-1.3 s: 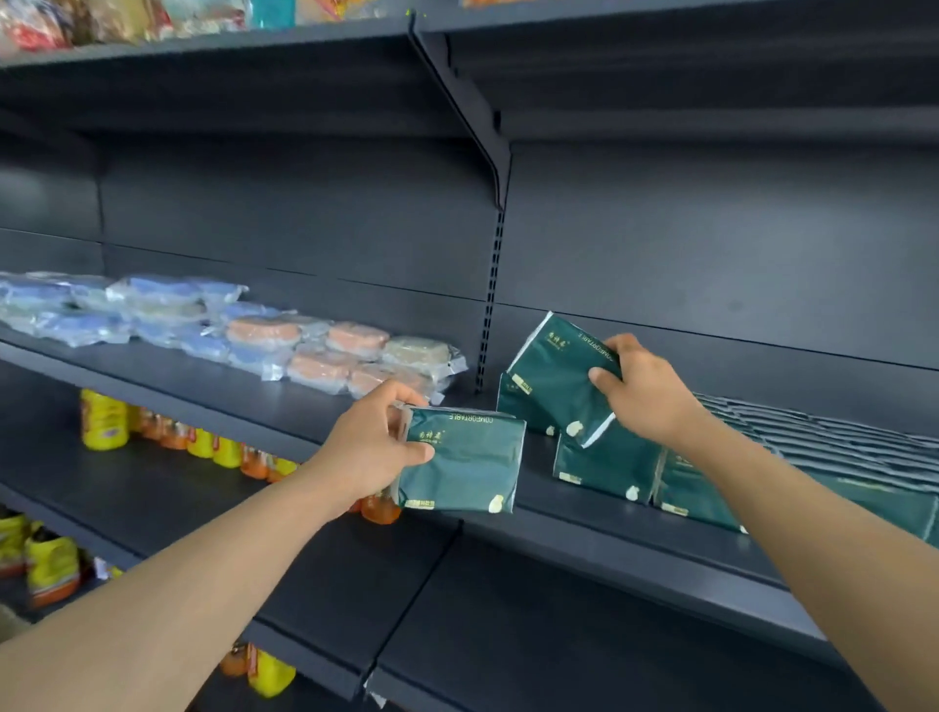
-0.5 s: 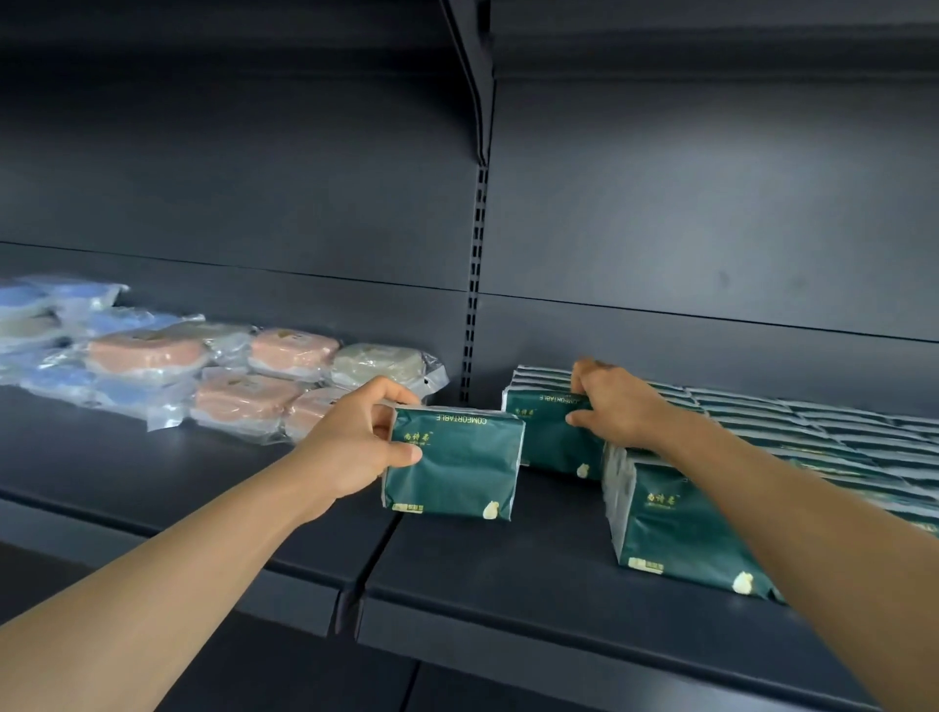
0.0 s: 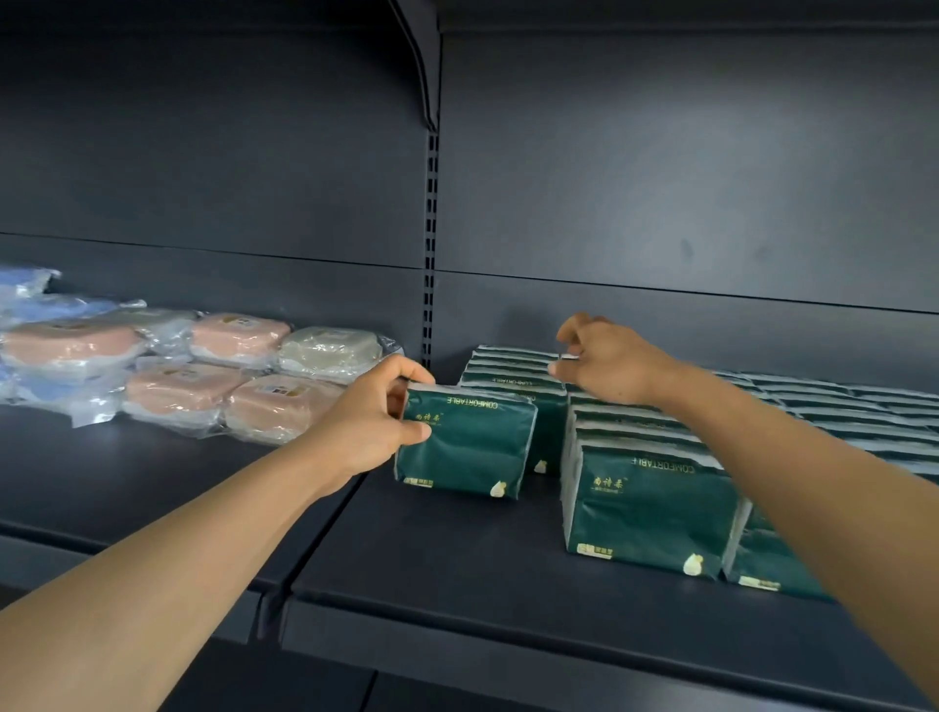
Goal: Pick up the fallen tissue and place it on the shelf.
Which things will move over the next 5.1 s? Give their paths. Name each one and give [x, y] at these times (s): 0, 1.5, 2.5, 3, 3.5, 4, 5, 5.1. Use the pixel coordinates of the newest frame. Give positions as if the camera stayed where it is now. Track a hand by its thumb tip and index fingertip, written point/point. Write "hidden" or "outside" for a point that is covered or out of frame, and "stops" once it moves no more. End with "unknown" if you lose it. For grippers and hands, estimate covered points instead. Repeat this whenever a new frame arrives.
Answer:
green tissue pack: [467, 442] [506, 443] [497, 442] [497, 442] hidden hidden hidden hidden
left hand: [427, 432]/[436, 391] [489, 433]/[467, 349] outside outside outside outside outside outside
right hand: [546, 362]/[555, 335] [588, 386]/[578, 357] outside outside outside outside outside outside

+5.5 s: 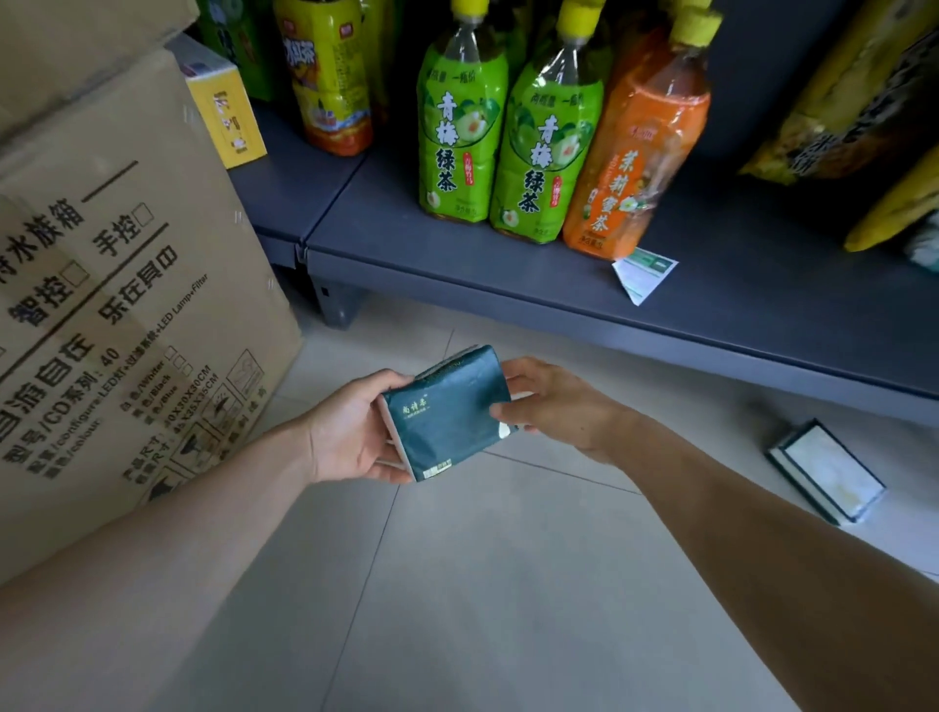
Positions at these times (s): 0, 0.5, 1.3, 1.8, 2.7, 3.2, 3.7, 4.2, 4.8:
green tissue pack: [449, 413] [591, 415] [757, 470] [712, 469] [597, 487] [630, 394] hidden hidden hidden
green tissue pack: [827, 473] [827, 473] [811, 460] [777, 449] [667, 521] [725, 432] outside hidden hidden
left hand: [416, 383]/[437, 414] [537, 415]/[526, 405] [683, 453]/[682, 439] [647, 454]/[640, 435] [553, 465]/[546, 446] [563, 378]/[563, 325] unknown
right hand: [490, 409]/[488, 377] [627, 411]/[608, 405] [815, 507]/[845, 458] [835, 471]/[820, 441] [696, 525]/[711, 519] [778, 411]/[783, 404] unknown

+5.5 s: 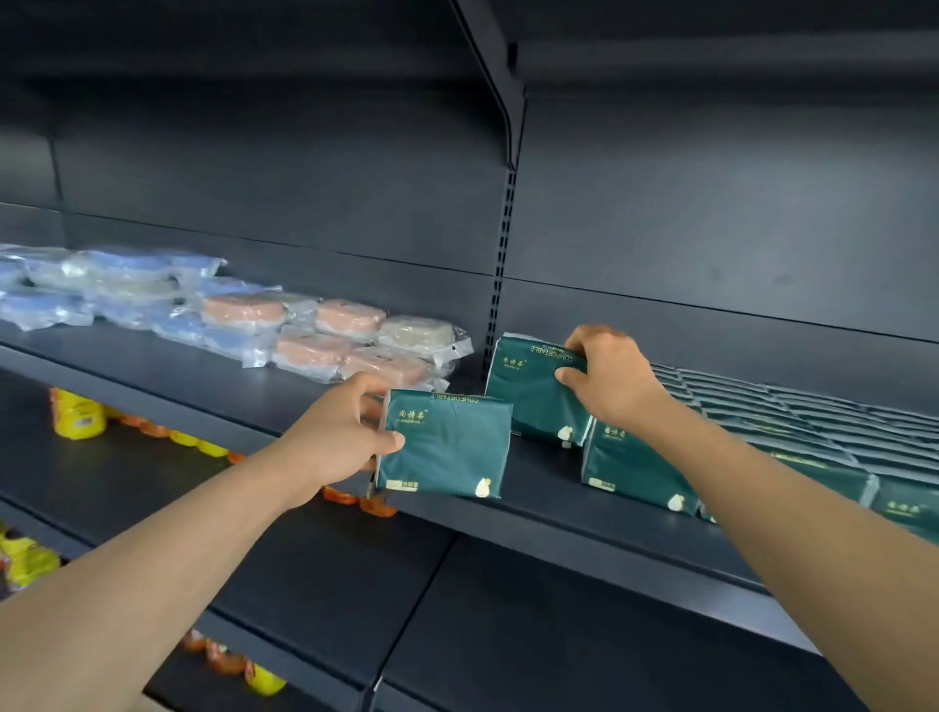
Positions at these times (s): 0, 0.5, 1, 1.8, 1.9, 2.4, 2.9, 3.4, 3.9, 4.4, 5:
green tissue pack: [445, 443] [444, 429] [526, 424] [541, 430] stops
green tissue pack: [540, 389] [544, 415] hidden hidden hidden hidden hidden hidden hidden hidden hidden
left hand: [398, 440]/[402, 396] [399, 422]/[406, 391] [483, 414]/[492, 381] [516, 416]/[513, 366] [519, 417]/[509, 361] [525, 357]/[521, 353] [525, 353]/[531, 340] [530, 362]/[537, 354] [529, 364]/[535, 357] [540, 344]/[531, 322] [549, 406]/[549, 364]
right hand: [559, 363]/[568, 346] [556, 394]/[573, 368] [639, 358]/[638, 334] [608, 434]/[622, 384] [608, 434]/[623, 383] [562, 433]/[581, 364] [595, 361]/[602, 353] [591, 359]/[600, 368] [591, 368]/[596, 372] [618, 332]/[611, 334] [631, 434]/[646, 390]

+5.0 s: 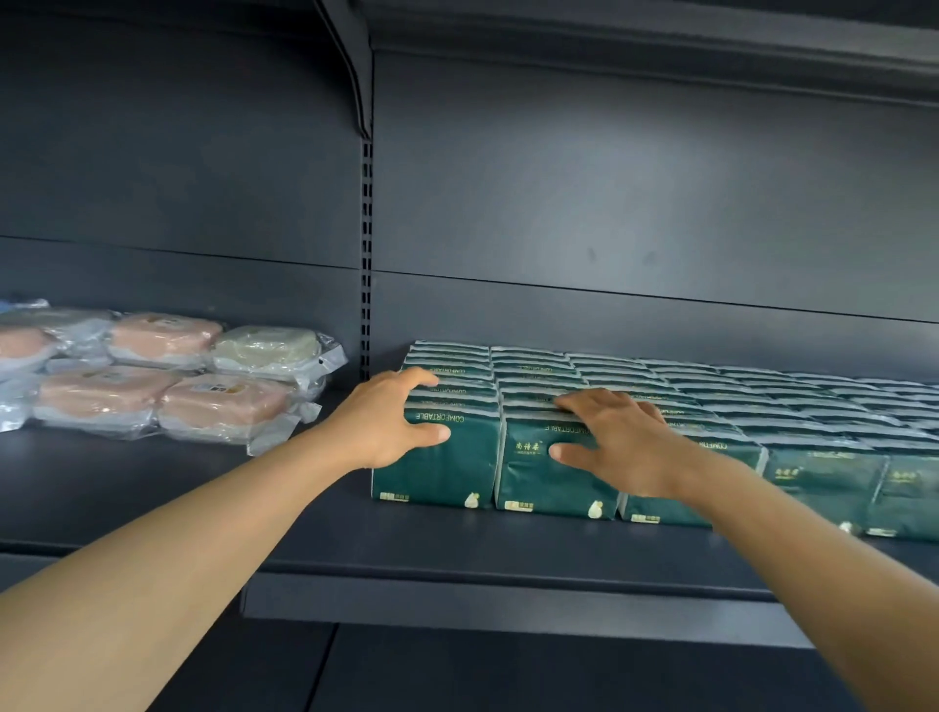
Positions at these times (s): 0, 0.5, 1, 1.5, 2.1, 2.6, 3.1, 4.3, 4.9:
left hand: [451, 428]/[442, 375] [457, 435]/[438, 371] [616, 473]/[597, 375] [669, 490]/[664, 400] [672, 489]/[658, 394] [879, 508]/[870, 400] [886, 518]/[919, 419] outside outside
right hand: [545, 445]/[550, 390] [543, 439]/[556, 379] [753, 486]/[767, 393] [800, 494]/[792, 407] [816, 481]/[818, 401] outside outside outside outside

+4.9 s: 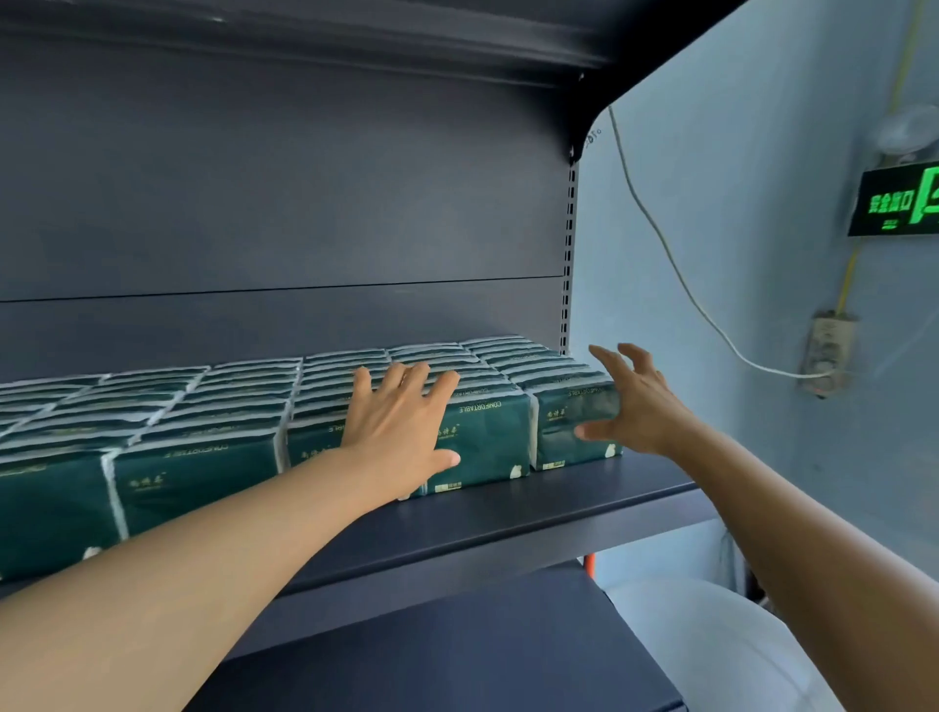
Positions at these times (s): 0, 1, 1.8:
left hand: [466, 441]/[456, 358] [438, 455]/[421, 354] [294, 479]/[276, 383]
right hand: [573, 434]/[589, 346] [542, 430]/[552, 344] [405, 439]/[419, 363]

